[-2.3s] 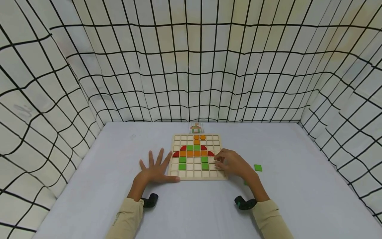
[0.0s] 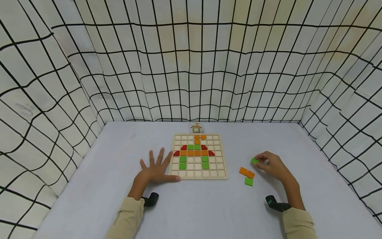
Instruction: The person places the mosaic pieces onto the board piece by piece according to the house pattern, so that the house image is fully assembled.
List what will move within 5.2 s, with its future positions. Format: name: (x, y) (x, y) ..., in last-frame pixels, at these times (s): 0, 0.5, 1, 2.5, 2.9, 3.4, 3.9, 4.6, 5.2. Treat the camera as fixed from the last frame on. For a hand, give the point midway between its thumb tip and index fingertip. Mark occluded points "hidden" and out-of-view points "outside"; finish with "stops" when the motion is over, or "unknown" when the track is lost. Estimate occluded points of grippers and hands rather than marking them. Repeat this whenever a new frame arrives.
green square tile: (254, 161) (241, 160) (219, 161) (183, 172) stops
right hand: (247, 162) (232, 160) (210, 163) (176, 173) (175, 174) (176, 174) (180, 173) (208, 166) (233, 171)

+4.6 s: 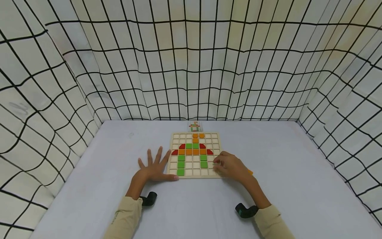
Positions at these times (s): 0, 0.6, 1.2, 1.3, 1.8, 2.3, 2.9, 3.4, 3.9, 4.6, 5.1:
orange square tile: (242, 170) (242, 170) (242, 169) (242, 169) (236, 168) (215, 168) (193, 171) (190, 172) stops
right hand: (206, 165) (231, 170) (234, 169) (234, 169) (228, 168) (208, 169) (186, 171) (182, 172) stops

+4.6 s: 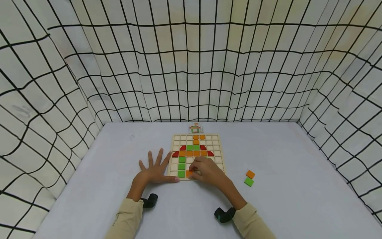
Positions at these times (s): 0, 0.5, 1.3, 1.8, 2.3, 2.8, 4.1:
orange square tile: (250, 174) (250, 174) (250, 174) (250, 174) (250, 174) (250, 174) (245, 167)
right hand: (182, 174) (183, 174) (195, 166) (208, 162) (229, 165) (241, 172) (237, 167)

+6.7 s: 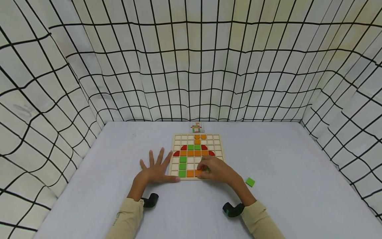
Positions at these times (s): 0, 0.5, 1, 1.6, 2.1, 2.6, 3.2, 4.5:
green square tile: (250, 182) (250, 182) (250, 182) (250, 182) (250, 182) (250, 182) (252, 179) (212, 172)
right hand: (191, 173) (191, 173) (190, 173) (202, 167) (224, 168) (237, 178) (242, 179) (203, 173)

